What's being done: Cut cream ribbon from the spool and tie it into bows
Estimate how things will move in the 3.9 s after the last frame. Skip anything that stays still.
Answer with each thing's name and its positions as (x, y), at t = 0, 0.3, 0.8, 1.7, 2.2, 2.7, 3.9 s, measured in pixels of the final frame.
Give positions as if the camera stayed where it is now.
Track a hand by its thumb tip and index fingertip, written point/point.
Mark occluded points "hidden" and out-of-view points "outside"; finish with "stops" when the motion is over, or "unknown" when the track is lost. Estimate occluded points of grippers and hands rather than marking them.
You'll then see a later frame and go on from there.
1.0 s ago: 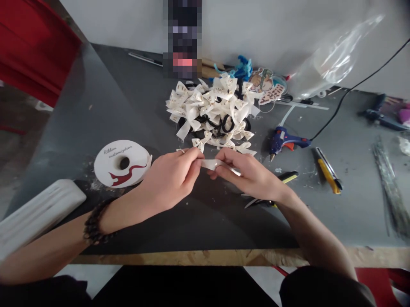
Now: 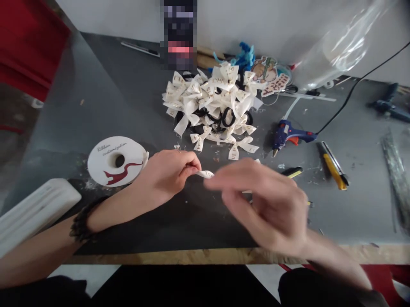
cream printed ribbon strip: (206, 175) (201, 165) (201, 170) (202, 171) (200, 182) (201, 183) (220, 154)
left hand: (191, 168)/(196, 174) (189, 160)/(193, 162) (183, 169)/(187, 175) (173, 169)/(172, 178) (171, 174)/(170, 177) (161, 192)/(153, 193) (162, 171)/(155, 172)
right hand: (223, 191)/(204, 183) (201, 171)/(197, 167) (213, 167)/(208, 173) (226, 172)/(224, 176) (230, 183)/(231, 188) (239, 186)/(237, 186) (278, 165)/(274, 173)

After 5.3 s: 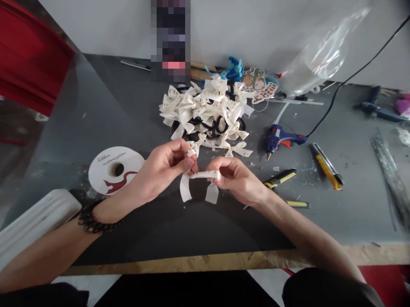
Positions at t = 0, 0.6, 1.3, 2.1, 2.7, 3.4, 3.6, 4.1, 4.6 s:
left hand: (203, 161)/(193, 160) (208, 178)/(203, 155) (201, 176)/(193, 173) (208, 174)/(205, 173) (211, 185)/(199, 176) (213, 181)/(198, 178) (208, 178)/(198, 178) (196, 178)/(201, 184) (199, 177)/(201, 175)
right hand: (213, 179)/(213, 176) (217, 170)/(219, 171) (215, 166)/(217, 168) (206, 172)/(210, 168) (204, 174)/(203, 172) (209, 167)/(210, 171) (207, 168)/(208, 171) (206, 169)/(207, 166) (206, 169)/(212, 165)

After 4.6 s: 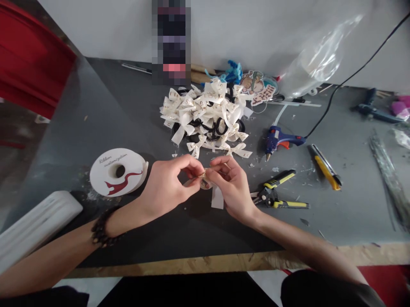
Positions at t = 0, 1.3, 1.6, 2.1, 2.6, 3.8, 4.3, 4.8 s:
cream printed ribbon strip: (206, 182) (200, 172) (198, 171) (199, 172) (204, 167) (201, 161) (202, 161) (203, 157)
left hand: (200, 178)/(202, 176) (195, 173)/(197, 140) (198, 170)/(188, 131) (201, 167)/(193, 144) (206, 172)/(200, 162) (198, 161)/(190, 163) (193, 157)/(185, 160) (187, 151)/(182, 154)
right hand: (207, 170)/(213, 166) (204, 175)/(202, 175) (211, 169)/(206, 169) (204, 179)/(203, 180) (205, 172)/(206, 174) (210, 169)/(211, 175) (214, 168)/(215, 173) (216, 162)/(218, 171)

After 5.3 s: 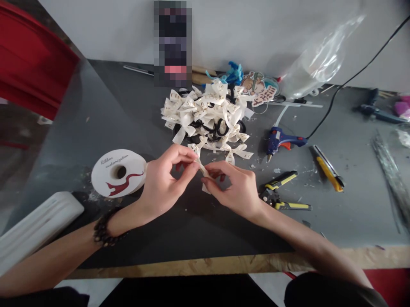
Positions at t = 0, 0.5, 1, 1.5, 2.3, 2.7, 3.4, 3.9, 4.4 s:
cream printed ribbon strip: (203, 170) (208, 169) (205, 171) (201, 171) (204, 171) (204, 171) (208, 175) (206, 178) (205, 167)
left hand: (200, 163)/(196, 158) (203, 170)/(201, 172) (205, 174)/(197, 168) (204, 168)/(199, 167) (198, 170)/(194, 172) (206, 169)/(201, 159) (211, 179)/(205, 177) (210, 178)/(206, 179) (200, 162)/(199, 160)
right hand: (207, 179)/(206, 170) (208, 171)/(207, 169) (206, 173)/(204, 170) (204, 175)/(202, 174) (213, 164)/(213, 173) (209, 166)/(208, 171) (218, 162)/(213, 160) (210, 168)/(210, 170) (204, 176)/(212, 152)

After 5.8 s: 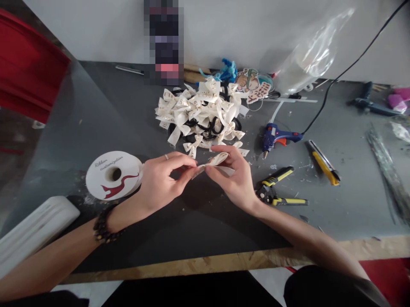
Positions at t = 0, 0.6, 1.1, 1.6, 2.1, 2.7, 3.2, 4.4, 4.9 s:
cream printed ribbon strip: (206, 165) (205, 168) (204, 170) (202, 172) (202, 174) (202, 174) (201, 175) (201, 174) (199, 179)
left hand: (197, 167)/(195, 168) (199, 167)/(194, 171) (204, 179)/(196, 178) (202, 171)/(195, 180) (201, 172)/(198, 179) (202, 174)/(195, 182) (202, 175)/(194, 187) (201, 178)/(193, 179) (198, 186)/(189, 193)
right hand: (206, 168)/(212, 151) (206, 172)/(209, 151) (205, 173)/(207, 154) (203, 174)/(204, 157) (202, 176)/(204, 158) (202, 176)/(204, 158) (203, 177)/(206, 159) (202, 179)/(206, 160) (198, 185)/(199, 163)

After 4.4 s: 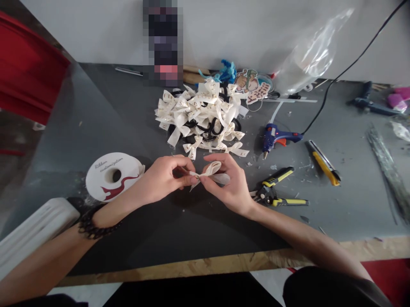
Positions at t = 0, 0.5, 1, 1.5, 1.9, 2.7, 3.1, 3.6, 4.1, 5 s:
left hand: (201, 179)/(193, 180) (198, 187)/(189, 194) (198, 173)/(192, 160) (194, 171)/(193, 154) (193, 170)/(189, 154) (197, 174)/(194, 163) (197, 169)/(194, 156) (190, 153)/(191, 149) (196, 163)/(188, 152) (194, 176)/(197, 161)
right hand: (202, 180)/(205, 161) (198, 186)/(199, 164) (200, 180)/(205, 160) (199, 184)/(202, 163) (200, 183)/(203, 162) (199, 182)/(203, 163) (199, 182)/(203, 160) (199, 181)/(204, 160) (203, 174)/(206, 167) (201, 178)/(202, 177)

